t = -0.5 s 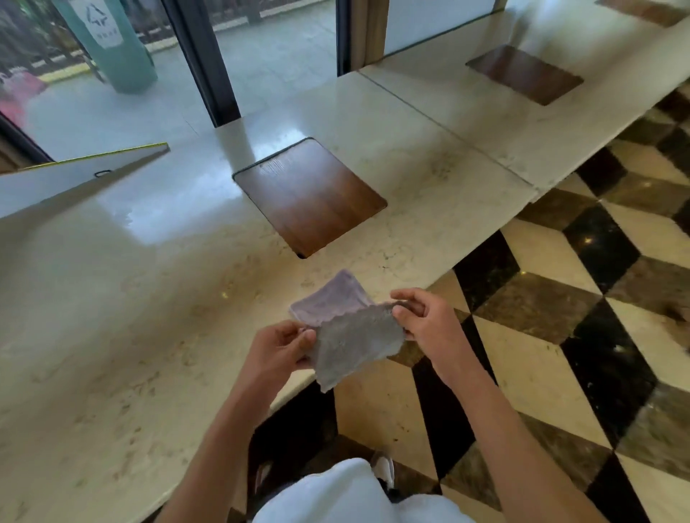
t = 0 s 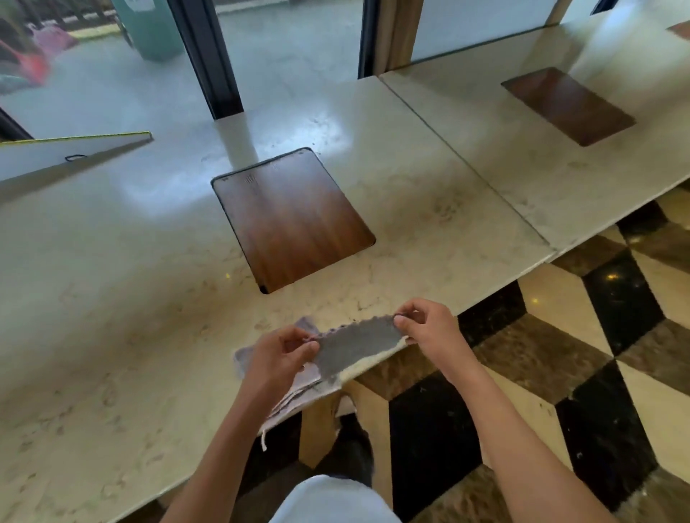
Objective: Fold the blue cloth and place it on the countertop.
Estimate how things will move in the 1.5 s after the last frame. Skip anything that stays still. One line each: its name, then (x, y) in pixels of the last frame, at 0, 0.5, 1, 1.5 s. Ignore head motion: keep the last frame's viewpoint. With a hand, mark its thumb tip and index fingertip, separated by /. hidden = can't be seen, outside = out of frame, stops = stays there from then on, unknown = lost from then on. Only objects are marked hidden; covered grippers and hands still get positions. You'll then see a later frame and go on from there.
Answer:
blue-gray cloth with scalloped edge: (357, 344) (369, 319) stops
left hand: (314, 345)/(316, 348) (347, 349)/(352, 349) (359, 362)/(361, 356) (375, 334)/(349, 312)
right hand: (394, 317)/(393, 318) (415, 319)/(410, 318) (417, 326)/(414, 327) (388, 317)/(374, 289)

